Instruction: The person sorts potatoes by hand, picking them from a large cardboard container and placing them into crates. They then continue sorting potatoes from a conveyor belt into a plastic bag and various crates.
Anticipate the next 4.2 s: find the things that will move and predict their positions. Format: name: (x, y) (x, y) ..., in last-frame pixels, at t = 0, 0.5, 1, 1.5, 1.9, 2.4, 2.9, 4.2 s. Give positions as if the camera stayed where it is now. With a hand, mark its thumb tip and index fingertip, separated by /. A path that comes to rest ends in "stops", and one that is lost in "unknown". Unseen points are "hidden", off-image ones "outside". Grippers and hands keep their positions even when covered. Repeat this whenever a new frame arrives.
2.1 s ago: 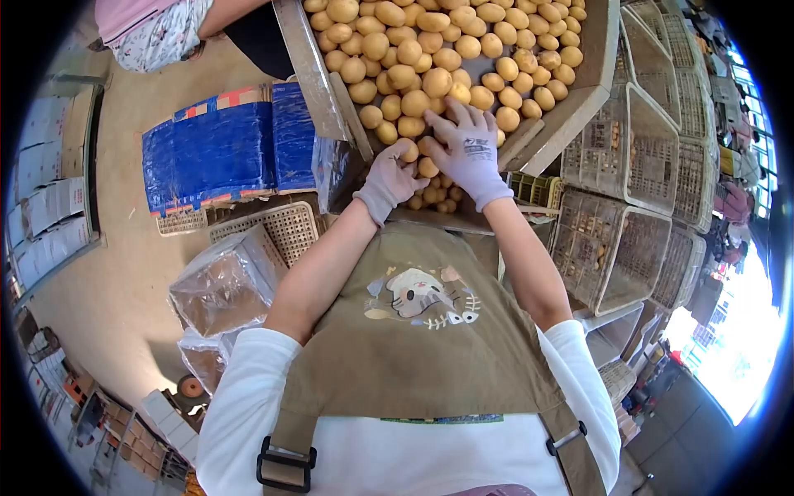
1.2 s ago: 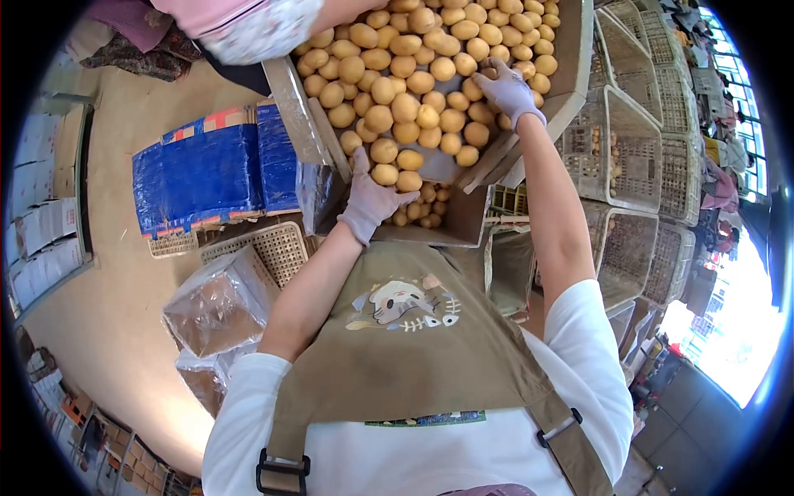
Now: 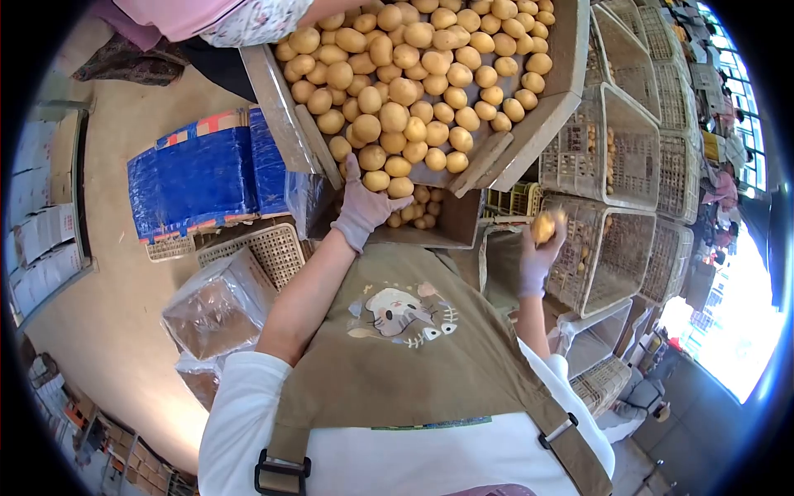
left hand: (355, 158)/(389, 150) (380, 170)/(351, 159) (384, 184)/(361, 158) (335, 160)/(367, 160) (360, 164)/(376, 162) (343, 156)/(375, 152) stops
right hand: (522, 228)/(554, 214) (429, 177)/(433, 146) (412, 184)/(411, 148) (422, 161)/(430, 134) (418, 170)/(418, 154) (418, 180)/(414, 150) (411, 140)/(419, 106) (421, 74)/(426, 57)

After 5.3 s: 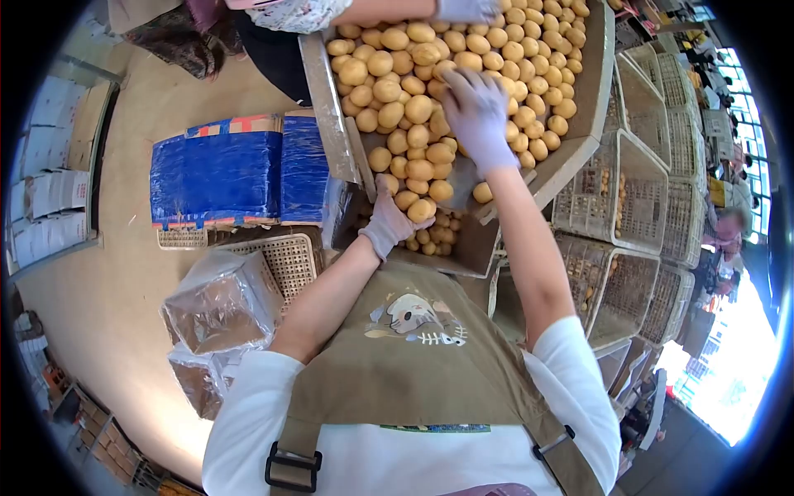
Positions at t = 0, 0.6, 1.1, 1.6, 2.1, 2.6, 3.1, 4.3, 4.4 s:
yellow potato: hidden hidden hidden hidden hidden (453, 172) (521, 180) hidden hidden
left hand: (379, 172)/(412, 177) (378, 172)/(410, 178) (405, 192)/(405, 186) (402, 181)/(418, 181) (387, 176)/(413, 175) (388, 176)/(413, 172) (384, 173)/(417, 175) (398, 180)/(408, 176) (397, 178)/(414, 177)
right hand: (447, 91)/(444, 68) (521, 266)/(528, 245) (464, 189)/(468, 166) (427, 190)/(424, 165) (441, 213)/(440, 195) (442, 220)/(431, 203) (522, 194)/(515, 181) (459, 181)/(459, 159) (467, 169)/(465, 149)

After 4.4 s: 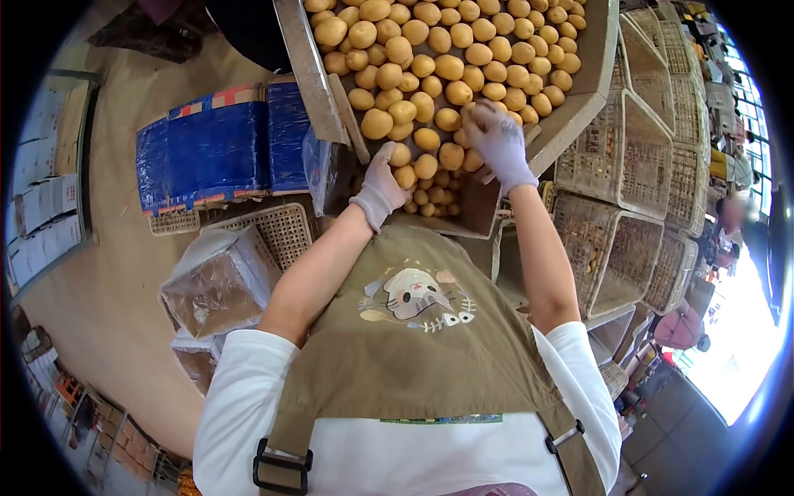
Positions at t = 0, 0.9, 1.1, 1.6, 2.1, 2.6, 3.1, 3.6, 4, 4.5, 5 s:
yellow potato: (475, 117) (612, 341) hidden hidden hidden hidden hidden hidden hidden hidden hidden
yellow potato: hidden hidden hidden (430, 104) (430, 104) (421, 100) (638, 260) hidden hidden hidden hidden
yellow potato: hidden hidden hidden hidden hidden hidden hidden (451, 154) (472, 145) (605, 346) hidden
left hand: (390, 136)/(408, 135) (396, 131)/(418, 141) (392, 133)/(416, 142) (400, 156)/(404, 145) (371, 137)/(403, 133) (366, 133)/(417, 144) (377, 130)/(423, 122) (375, 139)/(409, 133) (379, 139)/(419, 132) (392, 131)/(427, 131) (382, 143)/(402, 146)
right hand: (466, 124)/(463, 103) (618, 318)/(613, 305) (605, 223)/(602, 214) (451, 149)/(454, 127) (449, 173)/(444, 144) (407, 125)/(413, 101) (632, 214)/(623, 203) (451, 163)/(449, 140) (456, 164)/(467, 124) (614, 255)/(613, 247) (464, 141)/(470, 122)

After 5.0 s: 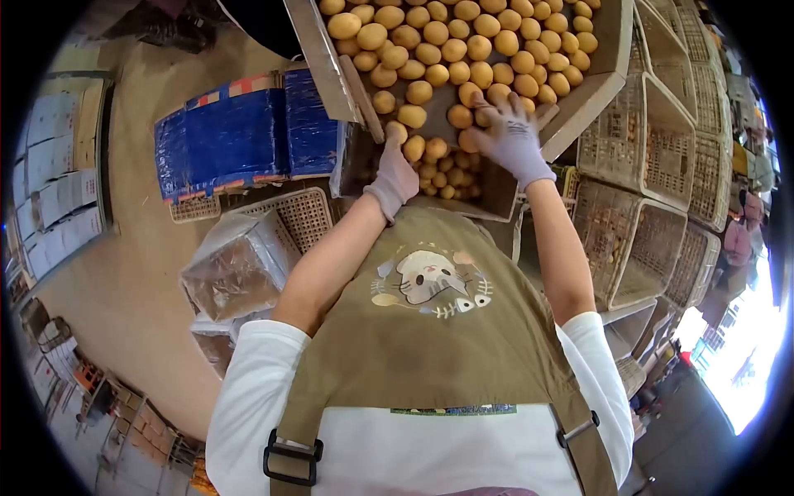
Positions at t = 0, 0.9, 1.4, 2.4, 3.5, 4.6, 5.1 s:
yellow potato: hidden (483, 100) (486, 68) hidden hidden hidden hidden
yellow potato: hidden hidden hidden hidden hidden (522, 96) (624, 336)
left hand: (396, 121)/(417, 125) (387, 120)/(420, 121) (383, 114)/(426, 114) (393, 115)/(425, 115) (392, 116)/(425, 117) (444, 138)/(422, 101) (393, 103)/(432, 107)
right hand: (479, 118)/(485, 99) (469, 103)/(474, 89) (484, 87)/(481, 61) (458, 136)/(456, 102) (608, 130)/(644, 126) (535, 112)/(520, 84) (640, 240)/(637, 233)

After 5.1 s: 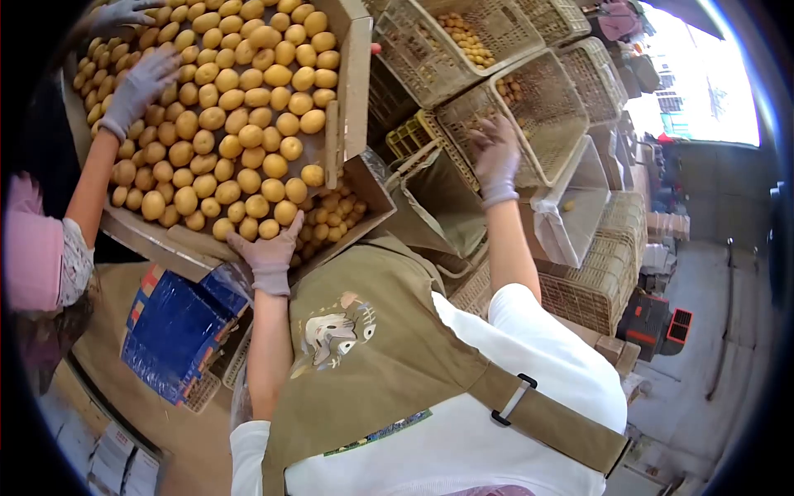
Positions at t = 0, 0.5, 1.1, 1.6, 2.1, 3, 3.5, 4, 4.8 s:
yellow potato: hidden hidden hidden hidden (250, 166) outside hidden hidden hidden
left hand: (225, 228)/(254, 198) (230, 233)/(249, 214) (223, 239)/(254, 205) (237, 226)/(259, 207) (227, 234)/(261, 197) (224, 233)/(257, 195) (232, 240)/(261, 211) (228, 237)/(254, 215) (246, 227)/(256, 208)
right hand: (504, 120)/(497, 117) (270, 187)/(260, 163) (280, 209)/(260, 183) (267, 169)/(261, 139) (248, 176)/(246, 151) outside (292, 169)/(287, 155) (272, 169)/(268, 155) (266, 224)/(238, 217)

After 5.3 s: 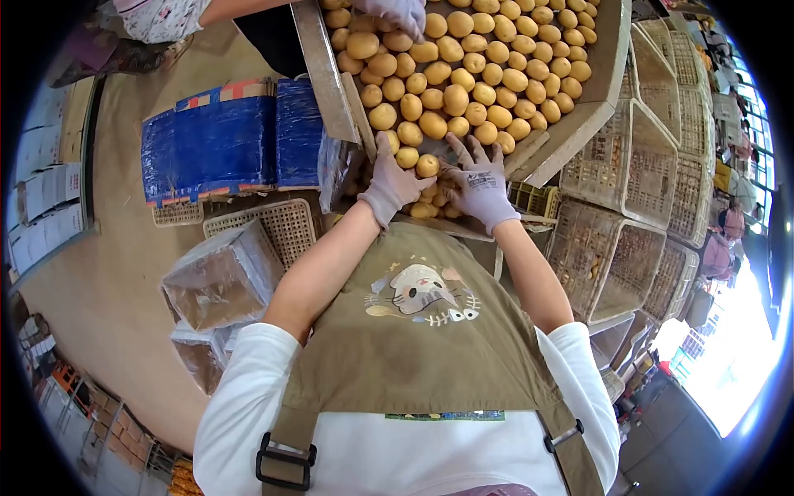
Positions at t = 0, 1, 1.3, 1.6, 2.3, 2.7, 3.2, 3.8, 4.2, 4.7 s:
yellow potato: hidden (439, 147) (491, 163) (611, 280) hidden hidden hidden hidden hidden hidden
yellow potato: hidden hidden hidden hidden hidden hidden (469, 116) (558, 115) hidden hidden
yellow potato: hidden hidden hidden hidden hidden hidden hidden hidden (485, 105) (465, 105)
left hand: (378, 131)/(408, 135) (382, 133)/(429, 137) (384, 130)/(436, 130) (393, 128)/(436, 132) (390, 138)/(413, 145) (383, 132)/(401, 143) (386, 133)/(419, 140) stops
right hand: (452, 190)/(444, 164) (435, 152)/(438, 126) (506, 172)/(499, 142) (617, 291)/(613, 278) (477, 179)/(481, 158) (453, 162)/(458, 117) (460, 117)/(462, 98) (552, 130)/(556, 111) (465, 167)/(467, 148) (462, 117)/(469, 100)

